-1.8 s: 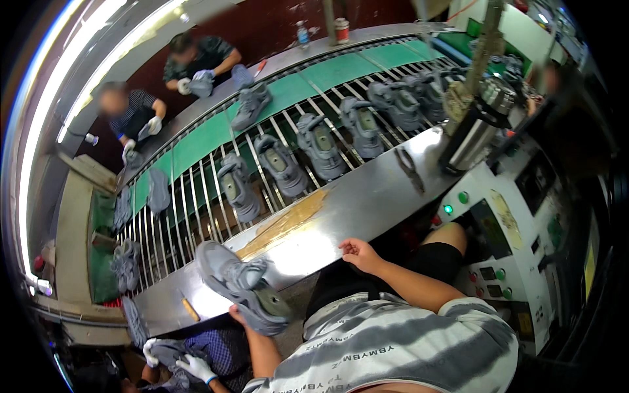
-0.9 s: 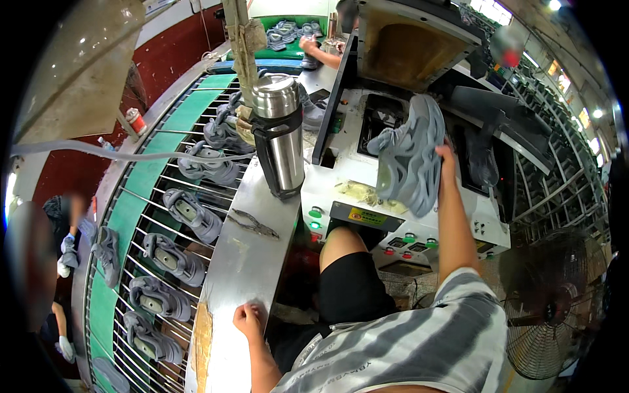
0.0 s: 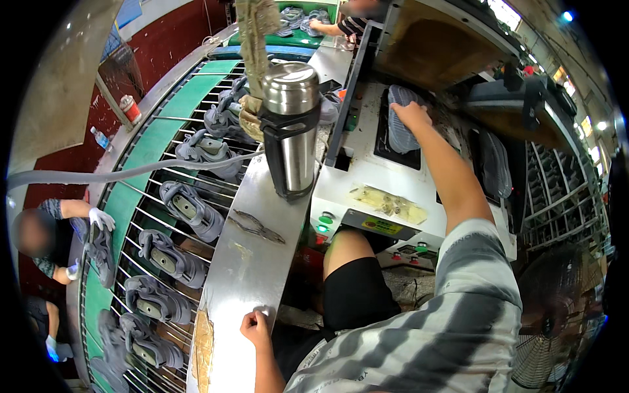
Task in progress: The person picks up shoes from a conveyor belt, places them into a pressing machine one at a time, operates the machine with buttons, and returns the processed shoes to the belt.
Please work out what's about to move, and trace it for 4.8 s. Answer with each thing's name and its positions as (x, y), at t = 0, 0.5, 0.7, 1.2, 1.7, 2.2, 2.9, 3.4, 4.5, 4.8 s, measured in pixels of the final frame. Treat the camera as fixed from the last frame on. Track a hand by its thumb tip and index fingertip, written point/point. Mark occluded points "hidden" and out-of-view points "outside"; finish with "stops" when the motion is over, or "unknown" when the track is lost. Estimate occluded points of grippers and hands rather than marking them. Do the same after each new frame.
gray sneaker: (403, 119) (391, 123) stops
gray sneaker: (494, 165) (494, 165) (487, 158) (506, 155) (458, 222) outside outside (182, 387) (150, 362) (150, 362)
gray sneaker: (112, 340) (112, 340) (112, 340) (112, 340) (112, 340) (112, 340) (124, 350) (119, 342) outside (388, 390)
left hand: (258, 312)/(260, 315) (311, 229)/(311, 220) (325, 228)/(329, 221) (258, 336)/(257, 329) (361, 344)/(342, 316) outside (147, 351)/(149, 356) (117, 346)/(121, 347) outside outside
right hand: (392, 106)/(413, 105) (468, 162)/(479, 148) (485, 160)/(498, 151) (495, 161)/(510, 165) (459, 252)/(450, 231) outside outside outside/(195, 383) outside (379, 361)/(325, 339)

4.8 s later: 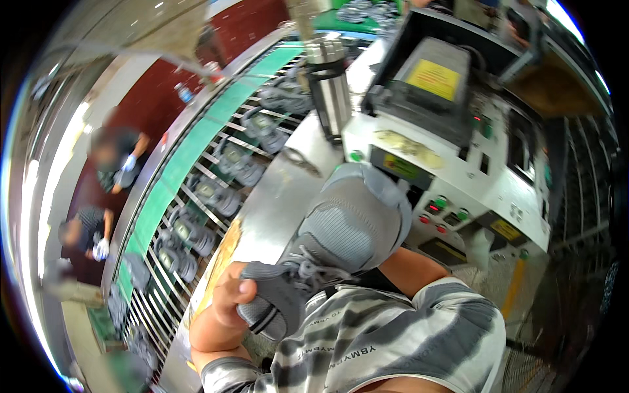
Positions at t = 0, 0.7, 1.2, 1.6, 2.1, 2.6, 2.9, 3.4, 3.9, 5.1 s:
gray sneaker: (427, 97) (427, 97) (427, 97) (427, 97) (427, 97) (427, 97) (427, 97) (434, 87) (409, 93) (171, 279)
gray sneaker: (329, 246) (542, 188) (527, 136) (530, 136) (531, 143) (531, 143) hidden hidden hidden hidden
left hand: (242, 280)/(284, 282) (400, 236)/(394, 238) (397, 229)/(392, 230) (402, 234)/(399, 233) (452, 227)/(448, 228) (290, 209)/(289, 216) (247, 264)/(248, 265) (255, 265)/(257, 264) (260, 258)/(260, 257) (181, 283)/(171, 295)
right hand: (346, 244)/(310, 210) (556, 199)/(558, 181) (524, 118)/(537, 116) (524, 147)/(537, 145) (517, 259)/(515, 262) (428, 232)/(431, 230) (413, 157)/(420, 146) (420, 75)/(447, 72) (389, 127)/(422, 106) (290, 250)/(284, 248)

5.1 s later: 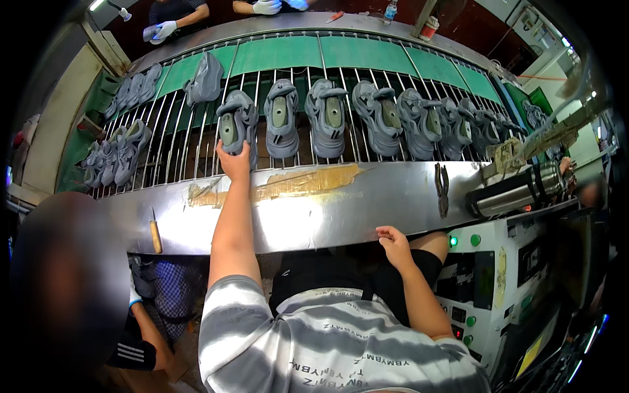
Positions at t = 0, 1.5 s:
gray sneaker: (203, 81) (177, 145)
left hand: (246, 141)/(222, 138) (146, 159)/(152, 154)
right hand: (381, 238)/(377, 230) (356, 227)/(356, 226)

